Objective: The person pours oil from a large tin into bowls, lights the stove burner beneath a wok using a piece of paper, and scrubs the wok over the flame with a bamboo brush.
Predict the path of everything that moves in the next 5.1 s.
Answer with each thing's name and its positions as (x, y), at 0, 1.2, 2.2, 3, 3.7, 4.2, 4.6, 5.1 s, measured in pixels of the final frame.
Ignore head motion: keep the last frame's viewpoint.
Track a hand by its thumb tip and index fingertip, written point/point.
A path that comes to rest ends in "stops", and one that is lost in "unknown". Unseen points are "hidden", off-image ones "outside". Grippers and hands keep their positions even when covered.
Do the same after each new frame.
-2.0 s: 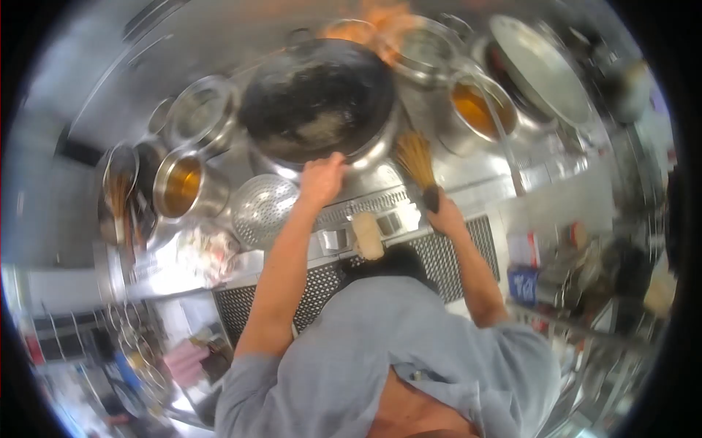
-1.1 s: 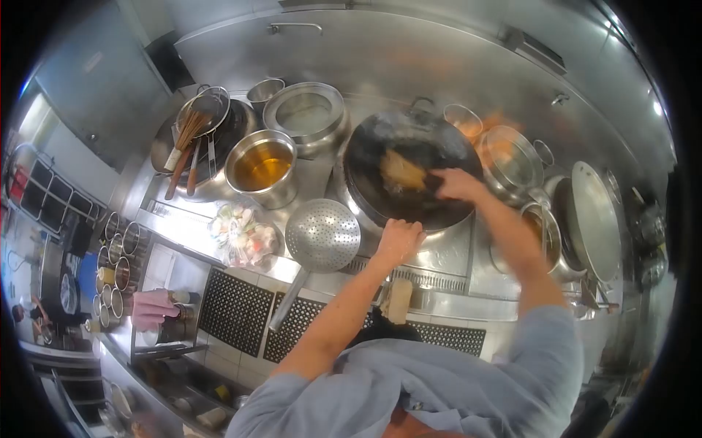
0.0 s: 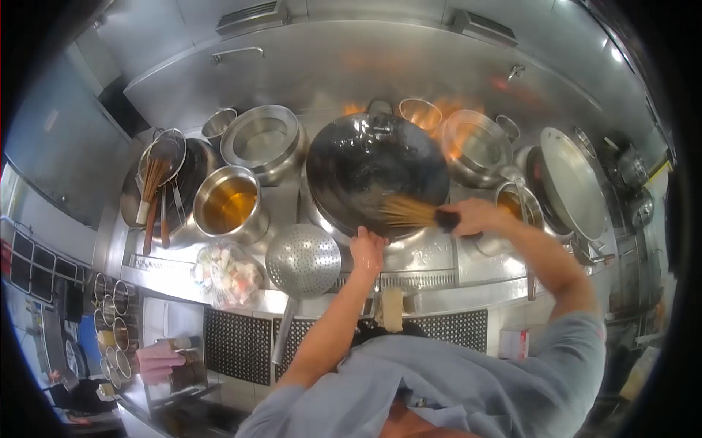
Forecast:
black wok: (377, 175) (377, 176) (393, 181) (396, 164) (379, 179) (373, 178) (381, 182) (381, 174)
bamboo brush with black handle: (419, 215) (390, 212) (456, 288) (448, 269) (419, 36) (435, 93) (421, 136) (386, 208)
left hand: (360, 225)/(368, 234) (360, 224)/(367, 237) (389, 193)/(392, 213) (410, 228)/(404, 237) (386, 239)/(376, 234) (398, 245)/(390, 242) (402, 248)/(396, 247) (402, 244)/(396, 244)
right hand: (451, 230)/(440, 203) (422, 232)/(413, 206) (461, 308)/(454, 305) (456, 278)/(450, 279) (428, 86)/(436, 65) (426, 135)/(425, 115) (445, 166)/(439, 141) (435, 216)/(410, 188)

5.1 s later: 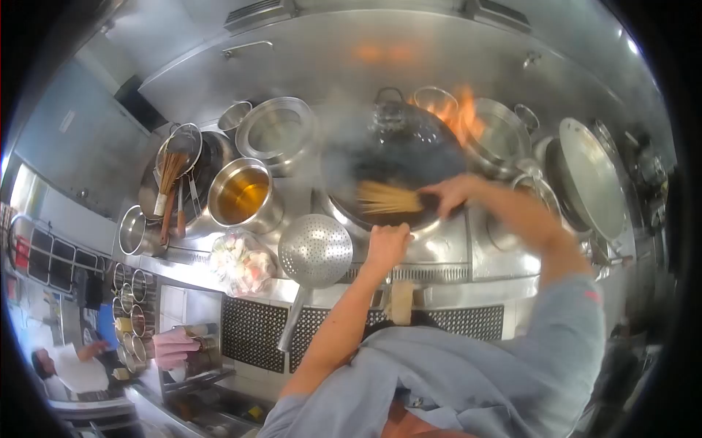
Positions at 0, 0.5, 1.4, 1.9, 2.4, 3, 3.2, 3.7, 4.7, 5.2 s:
bamboo brush with black handle: (397, 199) (396, 193) (396, 204) (468, 250) (464, 260) stops
long steel ladle with wooden grip: (542, 220) (542, 220) (542, 220) (542, 220) (541, 218) (331, 265) (325, 263) (298, 264) (306, 268) (306, 268)
empty stainless steel pot: (139, 231) (139, 231) (139, 231) (139, 231) (139, 231) (139, 231) (139, 231) (139, 231) (139, 231) (125, 223)
left hand: (411, 236)/(405, 236) (412, 238)/(405, 237) (413, 236)/(407, 235) (415, 237)/(408, 230) (355, 365)/(349, 362) (315, 407)/(317, 405) (319, 418)/(323, 418) (288, 420)/(292, 422) (125, 253)/(133, 252) (119, 239)/(126, 237)
right hand: (446, 208)/(421, 179) (446, 208)/(423, 180) (455, 210)/(435, 184) (463, 288)/(488, 265) (531, 254)/(541, 246) (353, 324)/(360, 314) (338, 312)/(345, 299) (295, 311)/(298, 301) (200, 304)/(203, 298) (197, 317)/(203, 314)

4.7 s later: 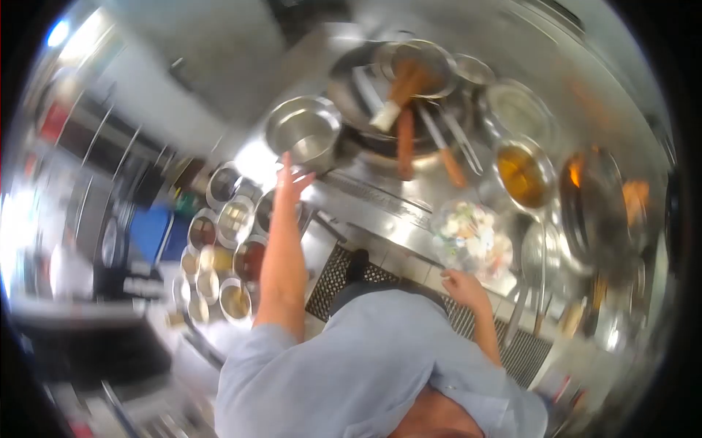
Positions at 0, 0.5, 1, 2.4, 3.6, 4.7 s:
empty stainless steel pot: (304, 132) (284, 113) (283, 86) (265, 95) (280, 88) (258, 47)
left hand: (288, 158)/(288, 160) (267, 132)/(276, 132) (268, 93)/(276, 101) (310, 316)/(310, 317) (335, 364)/(338, 365) (315, 354)/(317, 354)
right hand: (443, 282)/(442, 274) (416, 296)/(420, 291) (408, 282)/(411, 279) (354, 271)/(351, 272) (286, 78)/(297, 87) (273, 85)/(257, 84)

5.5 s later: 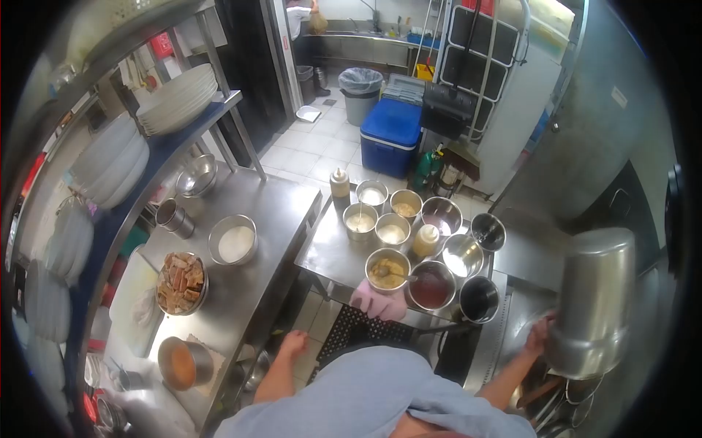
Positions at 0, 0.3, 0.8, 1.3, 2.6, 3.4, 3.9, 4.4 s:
empty stainless steel pot: (592, 302) (451, 290) (311, 385) (239, 374) (277, 409) outside outside hidden
left hand: (307, 333)/(308, 335) (318, 332)/(322, 330) (290, 406)/(285, 397) (248, 408)/(242, 394) outside/(289, 433) outside outside unknown
right hand: (558, 327)/(555, 313) (481, 325)/(473, 315) (349, 371)/(339, 347) (356, 346)/(351, 347) (274, 348)/(282, 358) (304, 386)/(309, 383) outside unknown

